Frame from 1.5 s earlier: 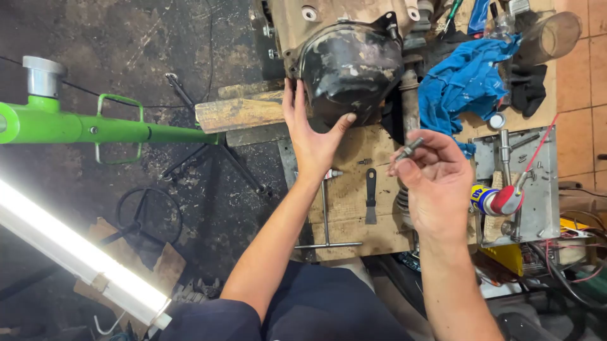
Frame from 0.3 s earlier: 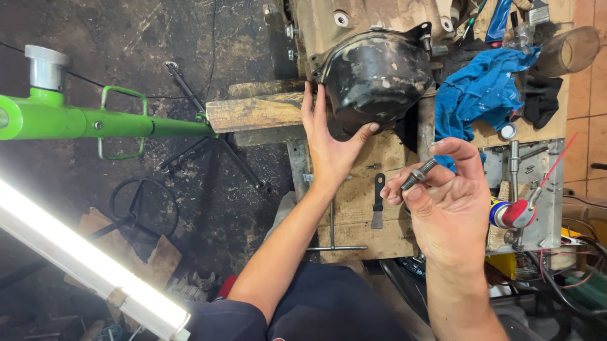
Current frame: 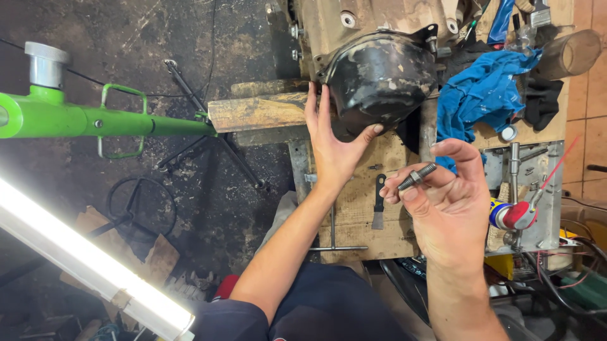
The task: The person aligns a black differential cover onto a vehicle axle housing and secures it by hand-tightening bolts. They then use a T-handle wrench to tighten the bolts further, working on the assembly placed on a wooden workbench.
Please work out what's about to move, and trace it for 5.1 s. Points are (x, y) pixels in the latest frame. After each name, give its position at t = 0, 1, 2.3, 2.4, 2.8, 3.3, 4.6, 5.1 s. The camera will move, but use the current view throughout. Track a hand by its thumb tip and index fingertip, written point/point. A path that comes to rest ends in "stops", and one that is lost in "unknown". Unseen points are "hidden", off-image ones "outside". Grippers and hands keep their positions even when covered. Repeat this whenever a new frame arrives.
double-ended threaded stud bolt: (416, 176) (307, 122) hidden hidden hidden hidden (312, 81) (314, 81)
left hand: (379, 128)/(324, 85) (361, 126)/(318, 92) (352, 132)/(315, 96) (355, 131)/(315, 95) (366, 126)/(304, 90) (369, 129)/(313, 82) (316, 93)/(315, 97) (319, 87)/(312, 86)
right hand: (407, 191)/(436, 155) (316, 126)/(313, 123) (315, 88)/(319, 95) (321, 85)/(326, 89) (312, 84)/(328, 88) (320, 96)/(314, 72) (334, 118)/(367, 82) (336, 118)/(369, 83)

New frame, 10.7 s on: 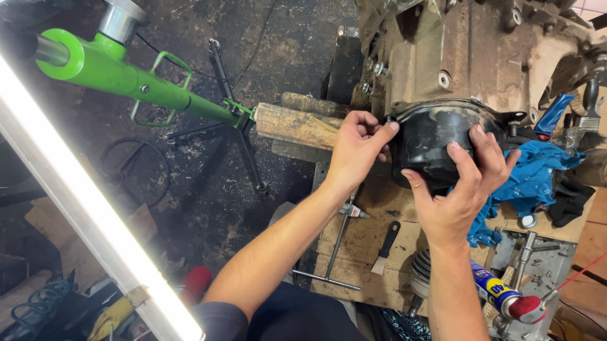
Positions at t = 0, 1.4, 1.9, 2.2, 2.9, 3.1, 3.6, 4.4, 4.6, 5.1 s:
left hand: (394, 124)/(377, 126) (392, 126)/(385, 144) (397, 118)/(374, 137) (392, 118)/(385, 144) (391, 119)/(385, 142) (395, 120)/(383, 143) (393, 119)/(388, 140) (394, 121)/(387, 137) (390, 118)/(389, 141) (391, 124)/(393, 145)
right hand: (405, 171)/(451, 150) (405, 172)/(451, 150) (406, 172)/(451, 151) (406, 173)/(451, 151) (406, 172)/(452, 150) (406, 172)/(452, 151) (410, 170)/(453, 149) (489, 205)/(530, 194) (424, 222)/(431, 209) (399, 222)/(402, 215)

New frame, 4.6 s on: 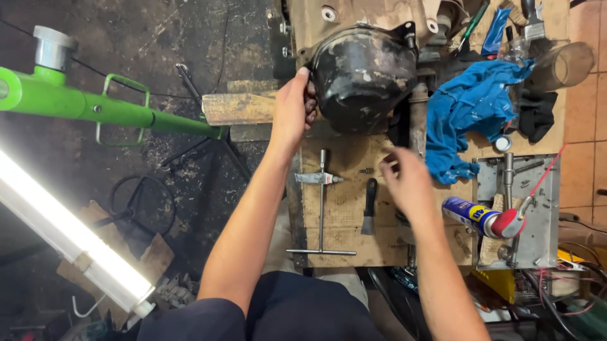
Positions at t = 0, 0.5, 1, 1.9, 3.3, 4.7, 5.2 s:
left hand: (303, 70)/(314, 93) (304, 75)/(315, 94) (307, 76)/(313, 93) (304, 80)/(301, 95) (334, 109)/(294, 94) (340, 111)/(313, 102) (336, 110)/(309, 104)
right hand: (381, 166)/(385, 152) (370, 178)/(372, 170) (373, 175)/(372, 178) (361, 177)/(371, 173) (376, 121)/(381, 123) stops

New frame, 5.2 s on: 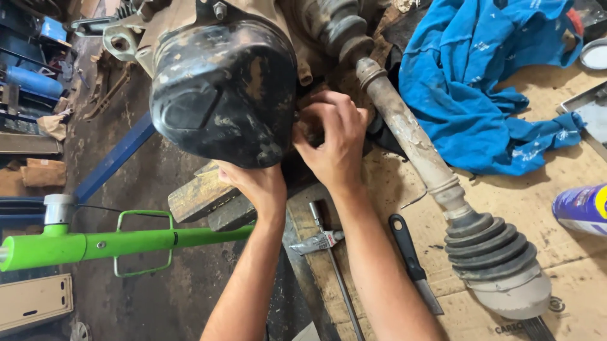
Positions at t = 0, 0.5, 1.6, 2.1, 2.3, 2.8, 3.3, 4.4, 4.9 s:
squeezed silver sealant tube: (317, 242) (317, 242) (317, 242) (317, 242) (317, 242) (313, 237) (298, 210) hidden hidden
steel T-handle wrench: (339, 278) (339, 278) (339, 278) (339, 278) (339, 278) (339, 278) (336, 268) (323, 212) (313, 213)
left hand: (272, 139)/(232, 146) (271, 153)/(230, 149) (268, 150)/(232, 148) (269, 149)/(230, 149) (270, 151)/(231, 151) (314, 238)/(301, 222) (293, 224)/(288, 209) (305, 173)/(322, 169) (302, 175)/(319, 177)
right hand: (293, 119)/(303, 115) (295, 115)/(293, 113) (296, 114)/(296, 112) (290, 117)/(297, 110) (292, 117)/(296, 113) (324, 282)/(338, 258) (357, 304)/(350, 280) (326, 245)/(317, 202) (359, 322)/(334, 270)

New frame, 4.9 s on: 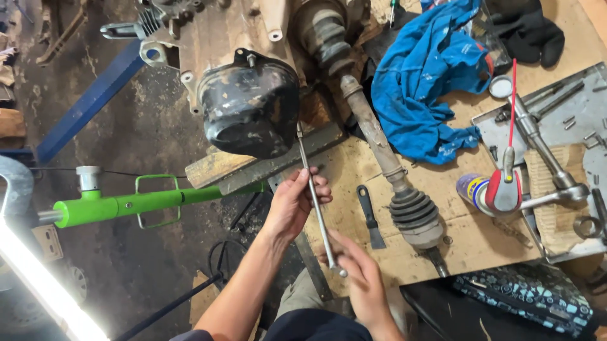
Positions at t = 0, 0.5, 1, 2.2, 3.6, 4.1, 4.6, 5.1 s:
steel T-handle wrench: (314, 197) (321, 193) (324, 194) (316, 202) (317, 207) stops
left hand: (306, 172)/(316, 172) (317, 175)/(323, 177) (319, 173)/(322, 177) (309, 168)/(322, 166) (313, 164)/(317, 165) (309, 165)/(315, 163) (313, 163)/(315, 164) (312, 161)/(314, 165)
right hand: (340, 257)/(327, 231) (348, 272)/(330, 286) (337, 270)/(365, 245) (339, 261)/(309, 260) (341, 258)/(314, 278) (333, 256)/(316, 270) (340, 250)/(314, 261) (338, 258)/(319, 262)

